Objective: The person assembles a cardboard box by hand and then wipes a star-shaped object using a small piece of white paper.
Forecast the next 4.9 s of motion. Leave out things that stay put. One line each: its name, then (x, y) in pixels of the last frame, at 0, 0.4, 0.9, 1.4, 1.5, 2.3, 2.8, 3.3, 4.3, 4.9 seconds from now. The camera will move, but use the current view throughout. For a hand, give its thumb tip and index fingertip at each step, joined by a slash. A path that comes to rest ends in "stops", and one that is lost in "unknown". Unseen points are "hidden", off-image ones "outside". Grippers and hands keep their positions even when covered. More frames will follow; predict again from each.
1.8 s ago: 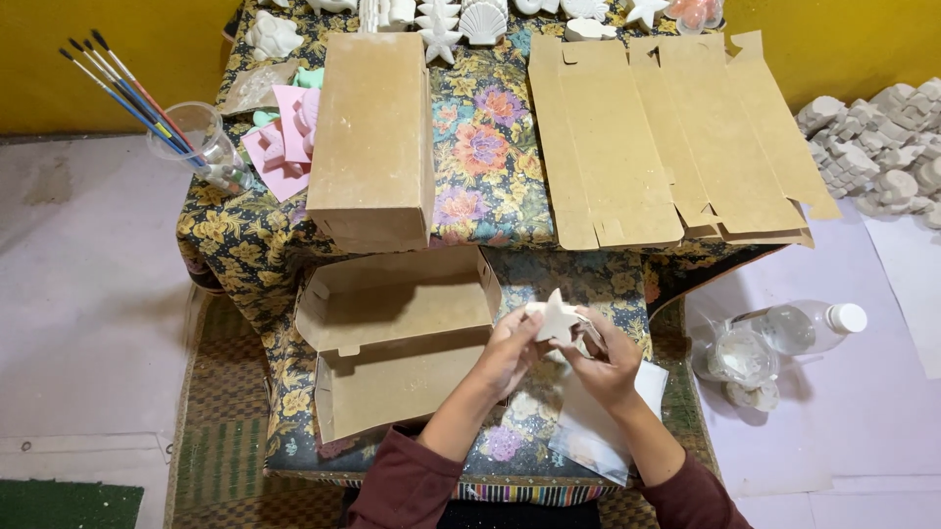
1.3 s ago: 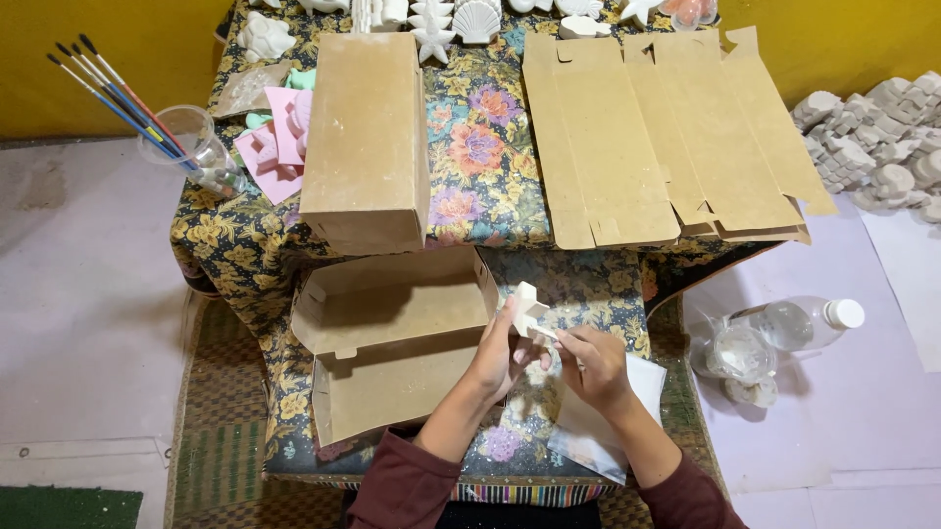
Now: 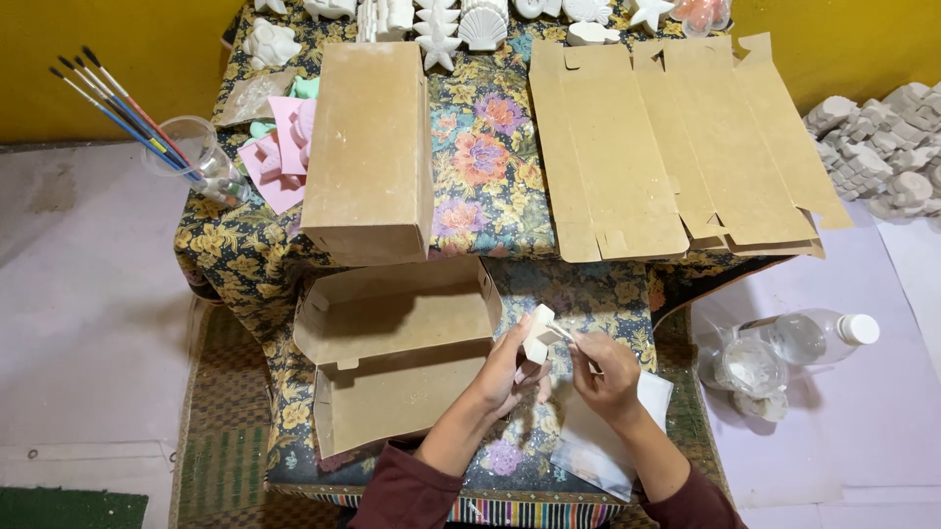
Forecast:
white plaster star: (541, 334) (533, 344) (536, 346) (536, 346) (544, 351) (540, 341) (543, 349) (551, 357) (545, 349) (554, 351)
small folded strip of whitish paper: (562, 334) (555, 343) (562, 331) (569, 329) (588, 329) (572, 341) (570, 334) (592, 341) (561, 341) (595, 334)
left hand: (527, 317)/(550, 344) (523, 319)/(557, 326) (529, 319)/(566, 317) (533, 320)/(566, 318) (541, 325)/(570, 324) (524, 315)/(549, 345) (532, 322)/(552, 352) (546, 332)/(558, 367) (536, 321)/(557, 348) (548, 327)/(564, 350)

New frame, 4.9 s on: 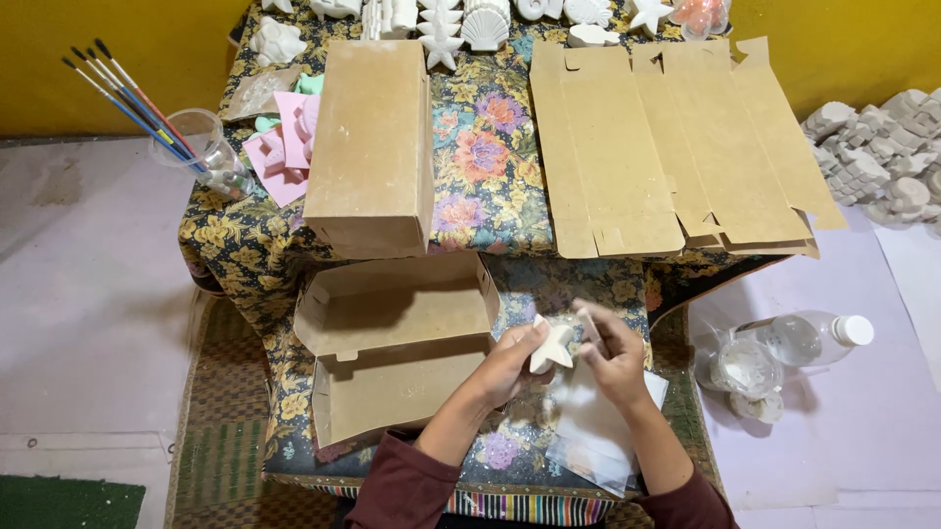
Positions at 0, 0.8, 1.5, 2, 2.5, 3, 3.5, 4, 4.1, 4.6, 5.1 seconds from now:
small folded strip of whitish paper: (591, 329) (557, 340) (587, 333) (581, 347) (571, 332) (588, 307) (578, 371) (565, 334) (556, 343) (581, 319) (578, 373)
left hand: (545, 321)/(561, 345) (533, 317)/(547, 356) (540, 326)/(550, 365) (533, 318)/(558, 338) (539, 319)/(561, 340) (541, 318)/(560, 337) (537, 323)/(564, 344) (533, 318)/(556, 343) (535, 318)/(558, 344) (537, 325)/(559, 348) (534, 325)/(564, 352)
right hand: (573, 341)/(574, 329) (571, 348)/(573, 346) (578, 340)/(576, 318) (579, 348)/(575, 338) (579, 336)/(578, 340) (595, 323)/(593, 323) (564, 369)/(571, 349) (570, 352)/(571, 349) (568, 351)/(569, 349) (587, 341)/(588, 338) (567, 366)/(567, 352)

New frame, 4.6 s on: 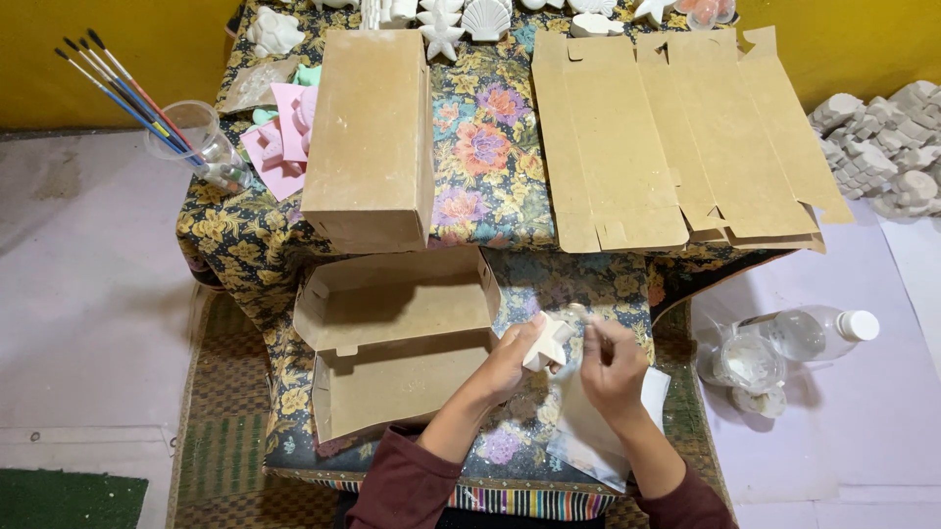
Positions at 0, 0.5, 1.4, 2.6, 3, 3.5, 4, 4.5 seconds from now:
small folded strip of whitish paper: (582, 314) (579, 369) (557, 343) (584, 365) (567, 341) (588, 367) (594, 350) (559, 341)
right hand: (589, 336)/(589, 334) (568, 362)/(568, 347) (566, 348)/(567, 347) (578, 363)/(573, 346) (579, 346)/(574, 340) (575, 346)/(570, 345) stops

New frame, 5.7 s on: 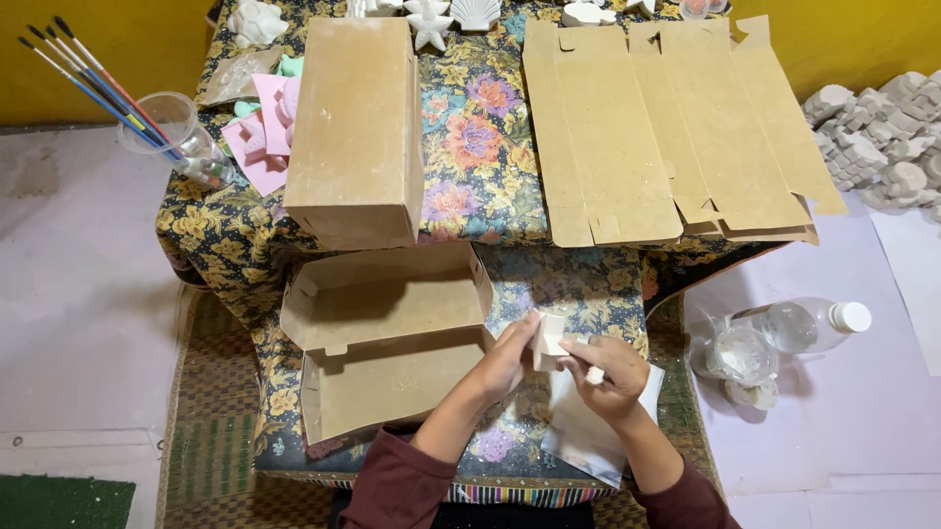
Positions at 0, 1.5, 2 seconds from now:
small folded strip of whitish paper: (593, 375) (584, 377) (570, 326)
right hand: (561, 360)/(562, 350) (557, 361)/(562, 352) (573, 336)/(581, 336)

